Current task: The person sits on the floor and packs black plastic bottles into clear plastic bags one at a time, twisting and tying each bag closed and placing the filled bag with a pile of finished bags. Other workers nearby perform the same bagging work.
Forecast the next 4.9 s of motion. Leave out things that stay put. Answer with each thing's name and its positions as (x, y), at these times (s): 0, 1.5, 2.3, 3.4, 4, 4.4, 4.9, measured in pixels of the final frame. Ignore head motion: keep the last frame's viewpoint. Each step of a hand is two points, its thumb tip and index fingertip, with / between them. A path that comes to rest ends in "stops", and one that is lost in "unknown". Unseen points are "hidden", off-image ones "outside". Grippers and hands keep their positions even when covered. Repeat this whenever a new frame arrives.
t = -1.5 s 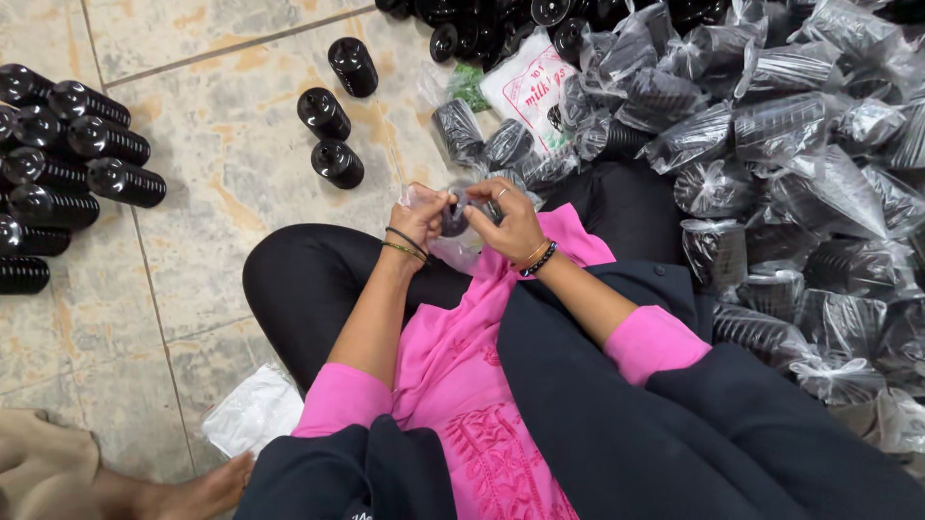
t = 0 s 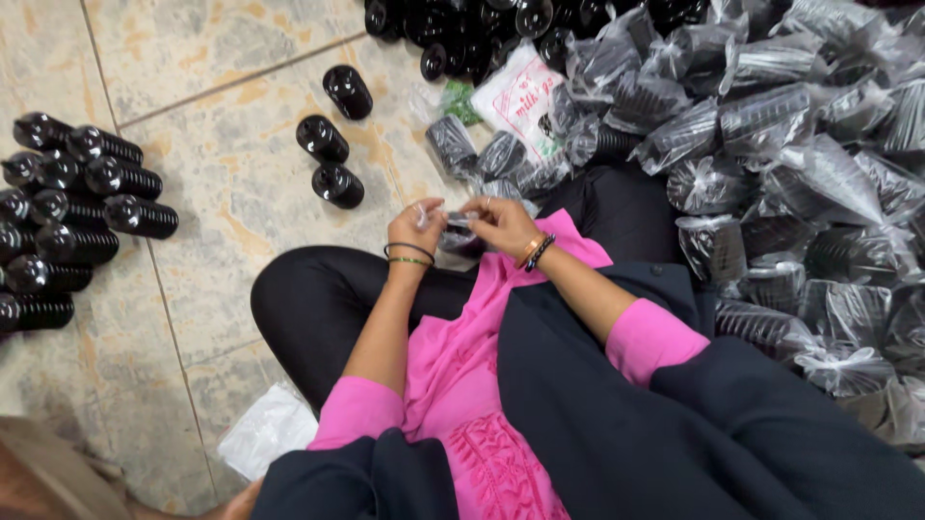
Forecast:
clear plastic bag: (425, 217) (431, 236) (412, 206) (442, 279) (452, 290) stops
left hand: (446, 210)/(441, 197) (440, 204)/(433, 193) (415, 201)/(424, 193) (425, 188)/(430, 200) (471, 231)/(460, 235) (466, 223)/(455, 227) (460, 223)/(449, 229)
right hand: (465, 221)/(459, 213) (479, 214)/(482, 207) (481, 203)/(494, 203) (470, 240)/(467, 236) (471, 221)/(468, 213) (468, 233)/(468, 227) (467, 233)/(472, 228)

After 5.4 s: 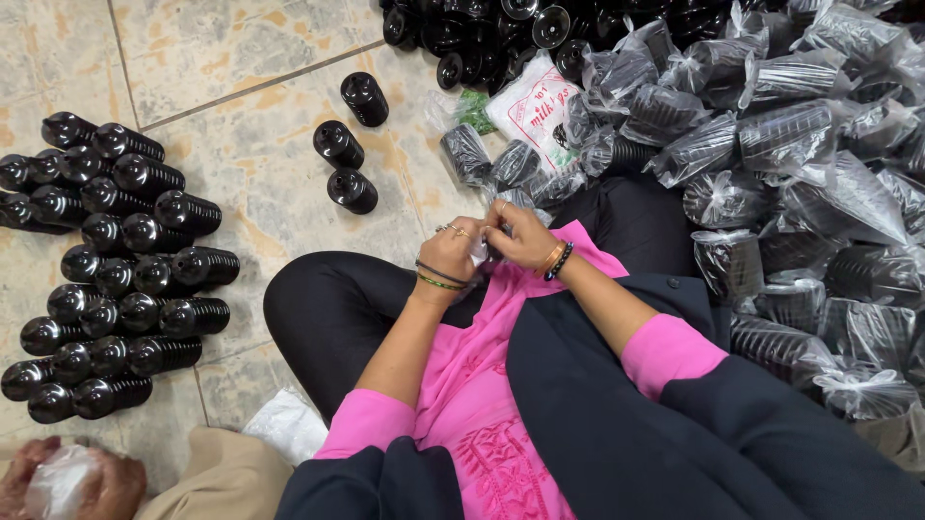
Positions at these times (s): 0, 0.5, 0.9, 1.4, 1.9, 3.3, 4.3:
black ribbed bottle in clear bag: (487, 251) (479, 242) (473, 215) (485, 252) (479, 246) (479, 231) (471, 233)
clear plastic bag: (476, 257) (466, 277) (464, 281) (469, 282) (467, 275) (467, 259) (468, 267)
left hand: (479, 237)/(478, 230) (463, 220)/(452, 228) (453, 214)/(436, 224) (479, 235)/(475, 237) (478, 222)/(467, 224) (468, 214)/(461, 217) (466, 219)/(457, 225)
right hand: (483, 230)/(490, 228) (475, 243)/(477, 220) (496, 208)/(501, 209) (484, 228)/(488, 223) (482, 226)/(480, 216) (482, 226)/(484, 216) (470, 232)/(469, 218)

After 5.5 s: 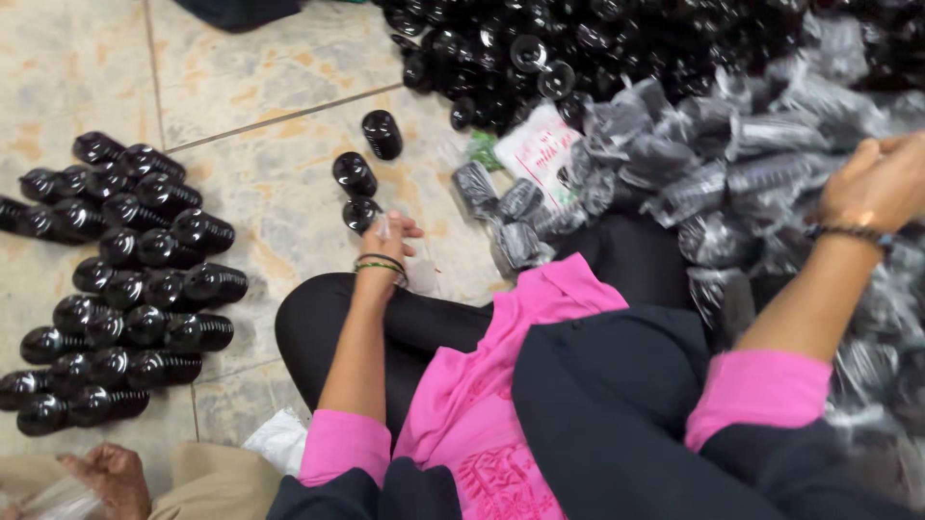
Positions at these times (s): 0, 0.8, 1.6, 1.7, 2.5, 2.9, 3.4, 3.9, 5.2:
black ribbed bottle: (382, 134) (395, 155) (464, 238) stops
clear plastic bag: (413, 272) (415, 242) (448, 244) (443, 241) (470, 283) (459, 301) (473, 296) (475, 289) (497, 319)
left hand: (393, 214)/(410, 224) (393, 217)/(426, 226) (404, 221)/(436, 213) (428, 229)/(446, 221) (466, 241)/(463, 239) (451, 236)/(458, 231) (466, 250)/(465, 254) (459, 247)/(458, 263) (458, 280)/(459, 288)

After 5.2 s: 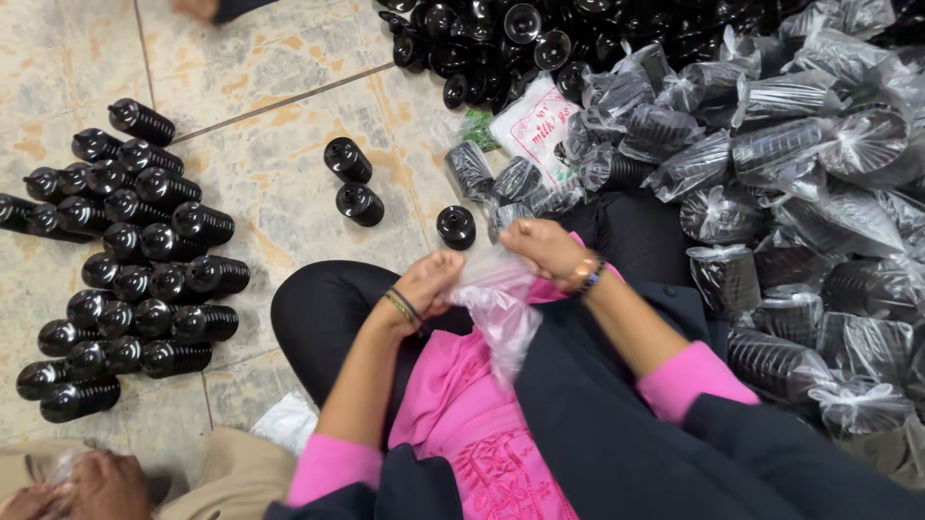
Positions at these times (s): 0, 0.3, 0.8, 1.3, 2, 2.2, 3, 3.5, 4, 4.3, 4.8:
black ribbed bottle: (455, 227) (455, 227) (455, 227) (455, 227) (457, 229) (442, 222) (466, 261) (460, 257) (469, 266) (472, 258) (475, 257)
clear plastic bag: (499, 300) (490, 407) (451, 238) (475, 236) (462, 233) (445, 235) (469, 254) (467, 252) (479, 262) (478, 258) (479, 254)
left hand: (457, 262)/(459, 271) (446, 391)/(440, 401) (440, 197)/(437, 204) (453, 215)/(447, 224) (446, 213)/(449, 220) (437, 181)/(438, 183) (448, 237)/(432, 237) (442, 231)/(433, 244) (476, 239)/(468, 245) (483, 248)/(472, 251) (479, 235)/(469, 242)
right hand: (502, 239)/(507, 252) (561, 370)/(548, 370) (464, 204)/(473, 200) (451, 225)/(454, 211) (465, 241)/(472, 235) (453, 198)/(451, 197) (492, 227)/(496, 224) (498, 232)/(500, 229) (483, 240)/(484, 234) (478, 236)/(480, 229) (482, 243)/(490, 240)

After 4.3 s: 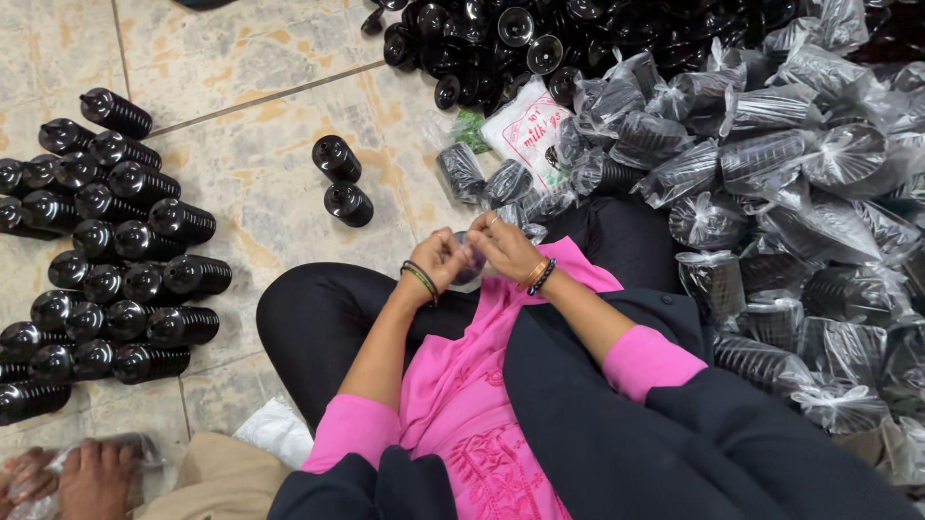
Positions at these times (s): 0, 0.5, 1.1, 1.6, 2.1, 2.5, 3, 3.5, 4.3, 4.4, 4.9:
black ribbed bottle: (465, 261) (468, 260) (470, 268) (462, 250) (464, 232) (472, 268) (464, 263) (466, 264) (462, 253) (461, 252) (463, 246)
clear plastic bag: (467, 260) (467, 257) (470, 264) (462, 246) (464, 230) (472, 267) (464, 260) (465, 261) (460, 249) stops
left hand: (472, 250)/(461, 253) (467, 236)/(458, 243) (466, 239)/(464, 238) (457, 227)/(445, 236) (442, 221)/(435, 232) (470, 246)/(461, 249) (464, 234)/(457, 237) (469, 236)/(460, 237) (456, 223)/(447, 234) (457, 224)/(448, 233) (439, 226)/(430, 231)
right hand: (467, 238)/(469, 231) (471, 245)/(479, 243) (469, 241)/(477, 238) (462, 249)/(462, 228) (484, 226)/(490, 227) (473, 245)/(472, 238) (466, 239)/(467, 228) (469, 247)/(470, 241) (461, 244)/(463, 232) (461, 241)/(463, 233) (460, 232)/(464, 230)

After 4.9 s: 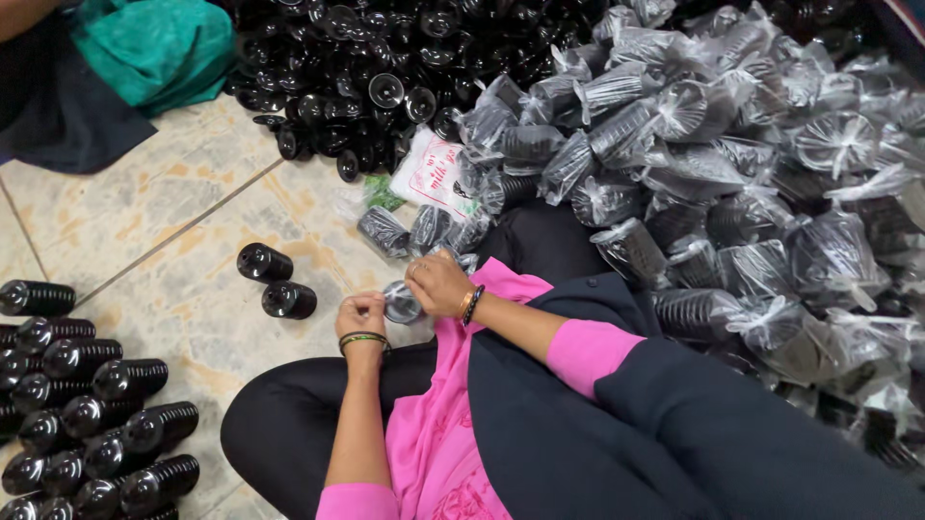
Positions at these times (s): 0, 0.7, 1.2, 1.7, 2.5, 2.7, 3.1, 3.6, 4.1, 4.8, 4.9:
black ribbed bottle: (402, 302) (544, 281) (673, 263) stops
clear plastic bag: (400, 300) (543, 279) (672, 260) stops
black ribbed bottle: (264, 263) (264, 263) (264, 263) (264, 263) (264, 263) (264, 263) (264, 263) (264, 263) (291, 264) hidden hidden
clear plastic bag: hidden hidden hidden hidden hidden (468, 166) (418, 233) (333, 335) (352, 311) (402, 285) (398, 287)
left hand: (386, 287)/(380, 295) (399, 260)/(394, 265) (407, 283)/(400, 289) (421, 294)/(414, 299) (416, 296)/(407, 303) (417, 290)/(409, 296) (443, 288)/(446, 252) (266, 311)/(281, 310) (293, 293)/(315, 290) (365, 262)/(381, 257) (376, 268)/(386, 260)
right hand: (405, 287)/(409, 283) (722, 181)/(739, 169) (449, 166)/(451, 168) (458, 177)/(462, 181) (457, 155)/(465, 159) (472, 136)/(478, 139) (463, 202)/(449, 215) (335, 287)/(330, 275) (294, 274)/(284, 266) (387, 274)/(382, 239) (390, 250)/(383, 242)

